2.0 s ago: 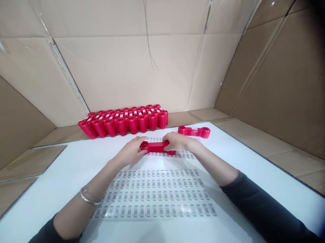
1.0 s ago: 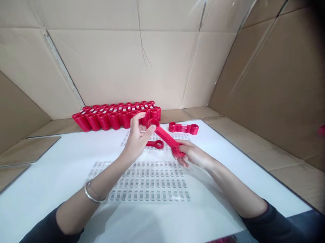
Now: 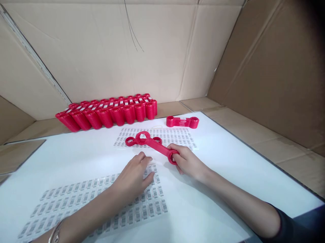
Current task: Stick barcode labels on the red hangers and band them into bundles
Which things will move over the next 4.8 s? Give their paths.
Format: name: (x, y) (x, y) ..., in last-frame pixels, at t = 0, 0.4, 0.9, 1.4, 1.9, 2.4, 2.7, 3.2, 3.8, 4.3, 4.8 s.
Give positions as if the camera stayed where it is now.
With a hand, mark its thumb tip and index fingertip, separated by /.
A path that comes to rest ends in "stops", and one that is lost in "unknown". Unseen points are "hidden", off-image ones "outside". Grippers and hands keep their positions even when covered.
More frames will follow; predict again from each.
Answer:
bunch of red plastic hangers: (157, 146) (156, 149) (153, 152) (153, 153) (152, 155) (152, 156) (151, 156) (155, 151) (158, 154) (158, 160) (159, 159)
sheet of barcode labels: (99, 204) (100, 203) (104, 193) (104, 193) (104, 193) (104, 193) (104, 193) (104, 193) (104, 193) (101, 200) (105, 198)
white barcode label: hidden hidden (154, 157) (153, 156) (153, 157) (151, 156) (151, 157) (155, 153) (158, 170) (155, 177) (156, 175)
left hand: (152, 172)/(154, 165) (153, 168)/(152, 173) (150, 154)/(149, 159) (149, 153)/(149, 158) (150, 157)/(147, 160) (145, 147)/(137, 138) (157, 159)/(141, 142) (134, 143)/(139, 136) (143, 161)/(140, 170) (144, 165)/(143, 168) (148, 164)/(143, 173)
right hand: (176, 158)/(172, 160) (174, 158)/(169, 161) (172, 162)/(169, 166) (170, 162)/(167, 167) (170, 164)/(167, 169) (170, 165)/(165, 169) (170, 166)/(165, 170) (173, 159)/(165, 162) (175, 158)/(164, 157) (173, 164)/(162, 164) (175, 164)/(163, 164)

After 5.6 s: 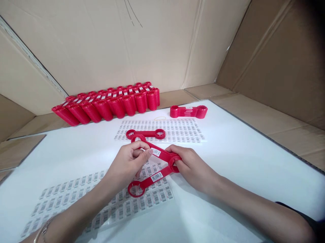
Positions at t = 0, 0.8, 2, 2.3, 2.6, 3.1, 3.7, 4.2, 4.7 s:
bunch of red plastic hangers: (165, 159) (164, 160) (165, 164) stops
sheet of barcode labels: (104, 196) (104, 196) (103, 199) (103, 201) (102, 201) (101, 201) (101, 201) (102, 201) (112, 188)
white barcode label: (155, 153) (154, 151) (157, 171) (158, 172) (158, 174) (158, 174) (158, 174) (158, 175) hidden
left hand: (154, 150)/(151, 155) (148, 144)/(137, 132) (145, 161)/(143, 167) (148, 165)/(146, 168) (149, 167)/(147, 164) (146, 167)/(146, 167) (146, 165)/(147, 167) (146, 162)/(145, 170) (149, 154)/(146, 162)
right hand: (177, 161)/(169, 164) (175, 162)/(164, 164) (178, 160)/(164, 160) (178, 161)/(166, 161) (178, 161)/(165, 161) (178, 161)/(166, 163) (178, 162)/(165, 163) (179, 162)/(166, 164) (180, 162)/(168, 163)

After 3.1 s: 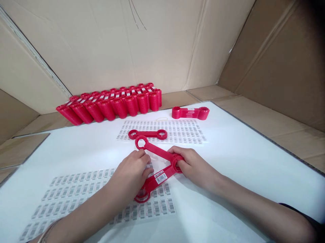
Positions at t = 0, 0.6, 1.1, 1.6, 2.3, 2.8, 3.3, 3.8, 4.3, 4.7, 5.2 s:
bunch of red plastic hangers: (167, 167) (167, 167) (167, 167) (167, 167) (166, 170) (166, 172) (166, 172) (166, 172) stops
sheet of barcode labels: (104, 199) (104, 199) (104, 199) (115, 187) (112, 192) stops
white barcode label: (161, 178) (161, 178) (161, 179) (161, 177) (160, 179) (160, 181) (160, 182) (160, 182) (160, 183) (159, 183) (159, 186)
left hand: (148, 167)/(148, 166) (148, 165)/(149, 167) (148, 162)/(146, 170) (151, 155)/(148, 162) (157, 151)/(155, 158) (157, 151)/(155, 157) (157, 151)/(155, 158) (156, 152)/(154, 158) (154, 155)/(154, 157) (157, 156)/(152, 152) (160, 156)/(151, 147)

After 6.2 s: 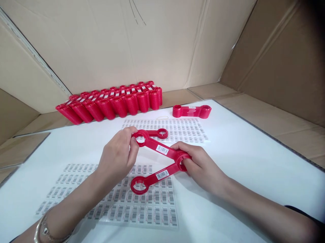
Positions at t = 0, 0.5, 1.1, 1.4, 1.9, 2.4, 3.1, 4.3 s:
bunch of red plastic hangers: (169, 165) (165, 159) (163, 172) (163, 172) (163, 172) (163, 170) (162, 174) (162, 174)
white barcode label: (162, 175) (163, 173) (162, 182) (162, 181) (162, 180) (162, 177) (160, 182) (160, 183)
white barcode label: (162, 150) (161, 154) (161, 174) (161, 174) (161, 174) (161, 171) (159, 175) (158, 176)
left hand: (134, 139)/(137, 133) (134, 147)/(138, 143) (146, 169)/(148, 170) (148, 167)/(145, 172) (146, 166)/(144, 172) (150, 164)/(144, 171) (159, 151)/(153, 159) (156, 152)/(152, 159)
right hand: (185, 160)/(171, 160) (185, 159)/(172, 158) (183, 164)/(168, 164) (183, 164)/(167, 164) (183, 163)/(167, 163) (183, 163)/(170, 164) (181, 164)/(169, 166) (181, 166)/(167, 167)

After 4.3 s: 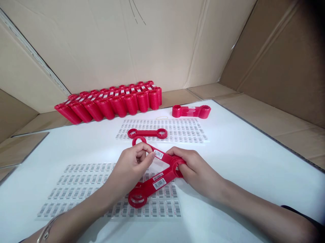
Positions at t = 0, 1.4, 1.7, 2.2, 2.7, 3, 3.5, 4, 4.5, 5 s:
bunch of red plastic hangers: (162, 175) (162, 169) (162, 163) (160, 176) (160, 182) (159, 180) (159, 181) (160, 175) (159, 178) (159, 178)
sheet of barcode labels: (113, 190) (113, 190) (113, 190) (116, 202) (118, 211) (114, 204) (114, 204) (116, 201) stops
white barcode label: (159, 184) (161, 179) (161, 174) (161, 188) (164, 197) (162, 193) (162, 193) (161, 186) (160, 189) (160, 189)
white barcode label: (158, 177) (159, 173) (160, 167) (160, 181) (161, 189) hidden hidden hidden hidden hidden
white barcode label: (158, 155) (159, 153) (159, 156) (157, 175) (157, 182) (158, 181) (158, 181) (158, 175) (157, 178) (157, 179)
left hand: (156, 153)/(152, 160) (143, 142)/(139, 133) (144, 147)/(142, 150) (146, 163)/(143, 170) (146, 176)/(152, 180) (147, 168)/(147, 173) (146, 172)/(146, 173) (152, 160)/(146, 170) (155, 152)/(152, 159) (156, 152)/(153, 159)
right hand: (181, 166)/(167, 167) (181, 162)/(168, 162) (183, 160)/(170, 159) (180, 169)/(164, 167) (176, 170)/(163, 172) (177, 169)/(167, 171) (180, 171)/(166, 172) (180, 167)/(167, 168) (179, 169)/(167, 170) (179, 169)/(165, 169)

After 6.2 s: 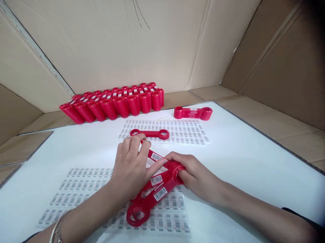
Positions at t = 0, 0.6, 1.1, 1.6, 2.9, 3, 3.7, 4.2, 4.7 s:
bunch of red plastic hangers: (160, 181) (160, 177) (162, 169) (160, 179) (160, 180) stops
sheet of barcode labels: (118, 198) (118, 198) (118, 198) (118, 195) (121, 192) stops
white barcode label: (160, 194) (163, 189) (164, 182) (162, 190) (161, 190) (161, 191) (160, 193) stops
white barcode label: (156, 180) (158, 177) (161, 172) hidden hidden hidden hidden hidden hidden
white barcode label: (156, 157) (159, 153) (159, 161) (159, 180) (158, 179) (157, 181) stops
left hand: (163, 158)/(149, 145) (144, 140)/(137, 130) (137, 148)/(137, 154) (142, 169)/(142, 174) (156, 154)/(151, 162) (156, 154)/(151, 161) (157, 154)/(153, 160) (157, 154)/(153, 161) (157, 151)/(146, 140)
right hand: (180, 172)/(163, 171) (180, 167)/(167, 168) (182, 165)/(169, 162) (179, 172)/(168, 171) (180, 171)/(166, 171) (180, 171)/(166, 172) (180, 173)/(167, 174) (181, 173)/(167, 174) (178, 172)/(164, 172)

